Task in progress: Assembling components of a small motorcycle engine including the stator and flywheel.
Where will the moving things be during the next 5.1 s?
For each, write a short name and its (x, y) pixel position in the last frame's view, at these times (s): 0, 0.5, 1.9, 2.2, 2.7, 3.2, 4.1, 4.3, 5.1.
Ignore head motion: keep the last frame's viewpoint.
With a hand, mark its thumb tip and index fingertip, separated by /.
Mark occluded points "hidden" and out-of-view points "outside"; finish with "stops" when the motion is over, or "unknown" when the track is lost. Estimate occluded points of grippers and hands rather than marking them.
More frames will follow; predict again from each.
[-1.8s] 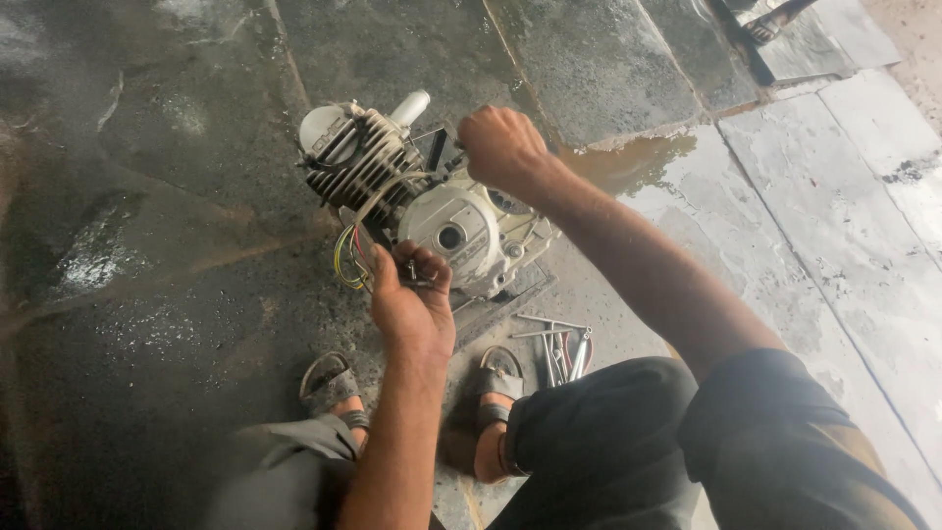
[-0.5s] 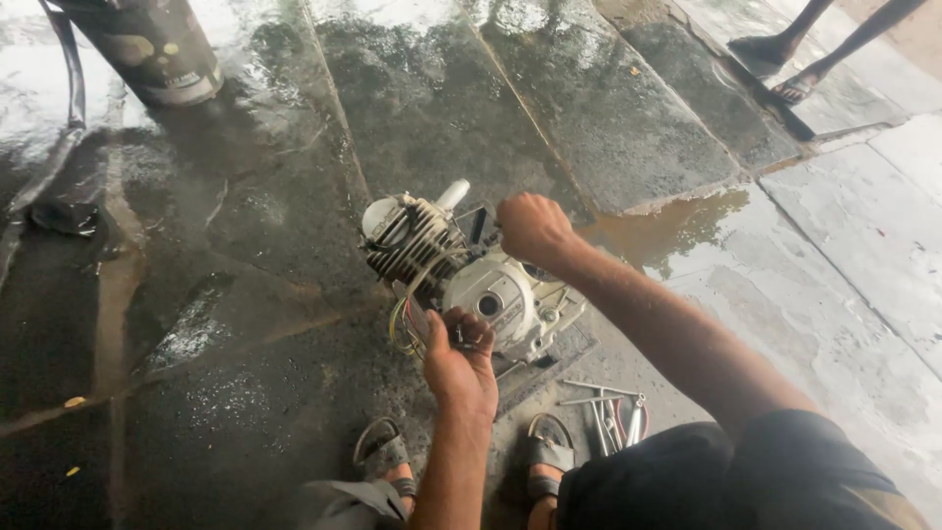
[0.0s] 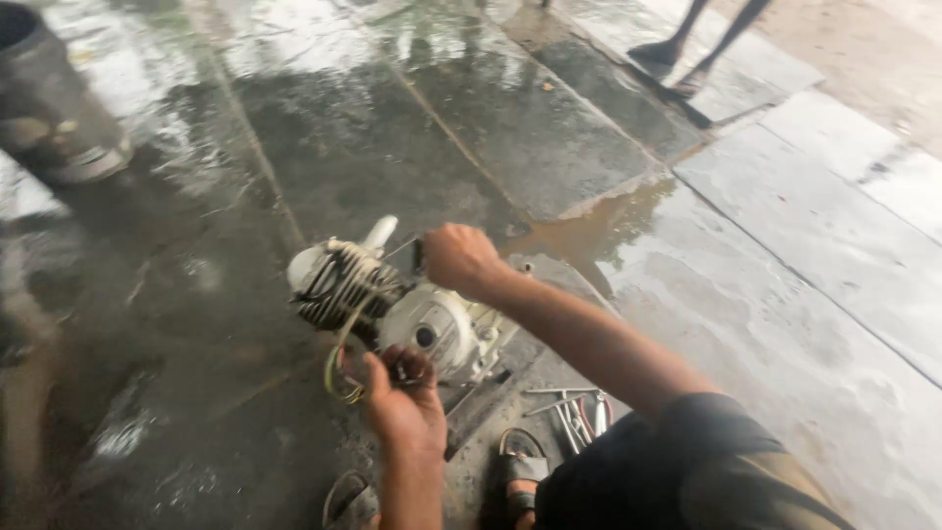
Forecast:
handful of small bolts: (408, 377) (387, 377) (390, 376) (391, 374) (395, 373) (386, 378) (388, 377) (392, 374) (406, 369)
left hand: (363, 361)/(393, 355) (345, 358)/(376, 352) (346, 358)/(378, 352) (348, 355)/(380, 349) (350, 354)/(383, 349) (342, 358)/(376, 350) (344, 358)/(379, 350) (346, 358)/(380, 350) (360, 353)/(388, 346)
right hand: (442, 259)/(441, 262) (421, 252)/(420, 262) (428, 262)/(430, 269) (433, 254)/(430, 262) (435, 253)/(423, 245) (419, 251)/(414, 260) (422, 259)/(419, 266) (424, 256)/(418, 264) (443, 264)/(435, 261)

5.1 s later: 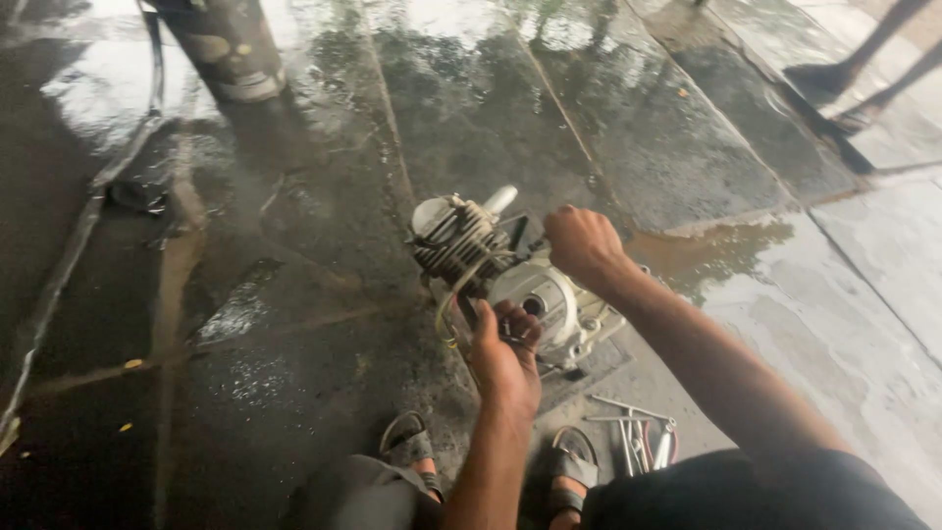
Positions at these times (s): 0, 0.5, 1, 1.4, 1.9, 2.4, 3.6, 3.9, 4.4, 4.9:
handful of small bolts: (512, 333) (523, 337) hidden hidden hidden hidden (551, 342) (563, 444) (531, 445) (510, 445)
cylindrical steel flywheel puller: hidden (567, 230) hidden hidden hidden hidden (602, 332) (712, 307) (769, 336) (724, 353)
left hand: (474, 305)/(500, 306) (492, 311)/(517, 313) (511, 303)/(536, 302) (518, 303)/(542, 302) (519, 292)/(541, 286) (497, 298)/(513, 297) (527, 309)/(556, 316) (575, 423)/(579, 425) (506, 448)/(507, 440) (490, 442)/(497, 413)
right hand: (566, 243)/(557, 239) (555, 243)/(577, 249) (591, 241)/(590, 236) (585, 230)/(605, 236) (598, 223)/(603, 218) (569, 247)/(566, 233) (576, 335)/(590, 310) (675, 296)/(673, 287) (720, 312)/(729, 309) (746, 320)/(714, 332)

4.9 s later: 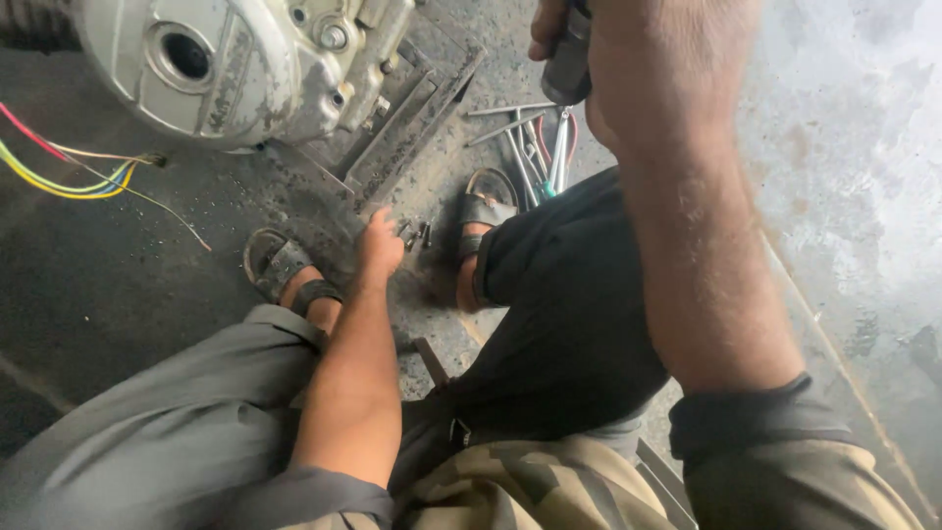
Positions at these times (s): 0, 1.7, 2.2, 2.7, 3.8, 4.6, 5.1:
silver engine side cover: (199, 56) hidden hidden hidden (398, 305) (388, 269) (364, 293)
cylindrical steel flywheel puller: (570, 62) hidden hidden hidden (440, 15) (336, 39) (337, 33)
right hand: outside/(555, 21) (575, 19)/(564, 15) unknown

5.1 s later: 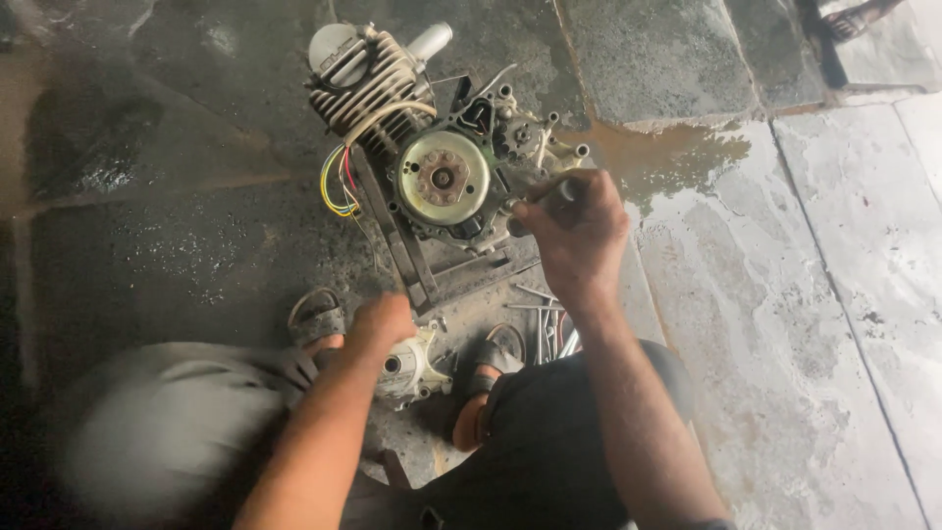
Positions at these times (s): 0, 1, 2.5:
cylindrical steel flywheel puller: (548, 205) (566, 211) (442, 161)
left hand: (406, 329)/(398, 320) (399, 216)/(422, 167) (454, 238)/(388, 142)
right hand: (522, 204)/(552, 186) (550, 203)/(585, 188) (421, 171)/(439, 146)

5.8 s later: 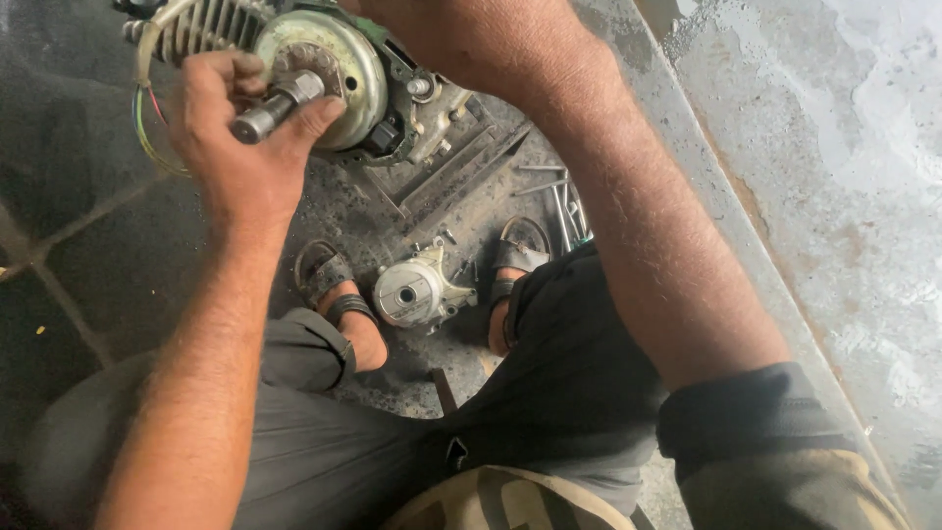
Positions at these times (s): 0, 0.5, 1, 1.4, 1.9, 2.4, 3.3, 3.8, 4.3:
cylindrical steel flywheel puller: (277, 107) (283, 85) (291, 84) (307, 79) (364, 88) (370, 106) (339, 96) (333, 93) (352, 93)
left hand: (338, 116)/(266, 70) (333, 65)/(278, 73) (325, 101)/(282, 52) (317, 104)/(281, 70) (289, 86)/(289, 78) (324, 90)/(324, 74) (355, 110)/(315, 58) (362, 115)/(322, 78) (359, 112)/(333, 70)

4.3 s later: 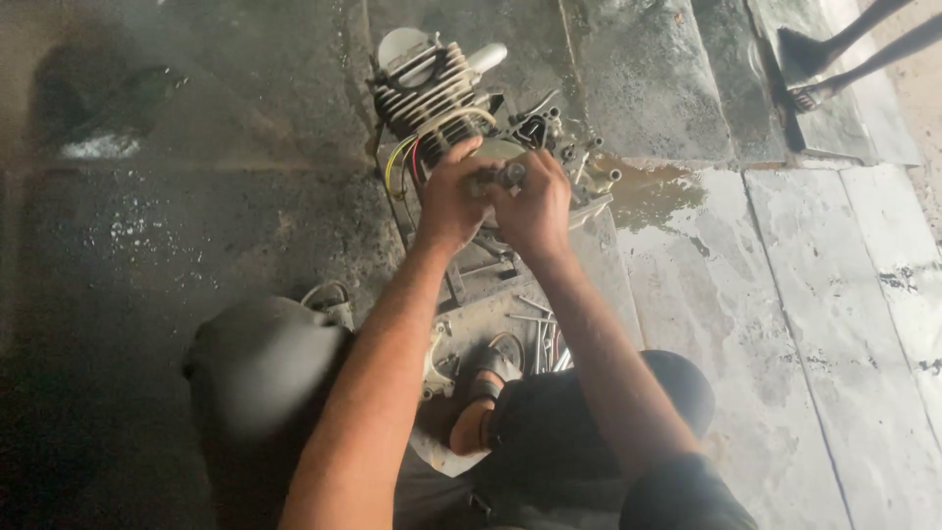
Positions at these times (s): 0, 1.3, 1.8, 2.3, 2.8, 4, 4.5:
cylindrical steel flywheel puller: (506, 175) (497, 177) (497, 164) (472, 155) (486, 156) (483, 160) (500, 150)
left hand: (500, 187)/(500, 157) (522, 192)/(506, 164) (511, 192)/(504, 154) (496, 166)/(479, 156) (494, 187)/(499, 150) (510, 179)/(494, 153) (501, 172)/(485, 125)
right hand: (494, 184)/(513, 170) (567, 201)/(614, 145) (622, 175)/(664, 145) (636, 168)/(680, 141) (630, 171)/(664, 148) (611, 175)/(644, 147) (548, 204)/(590, 141)

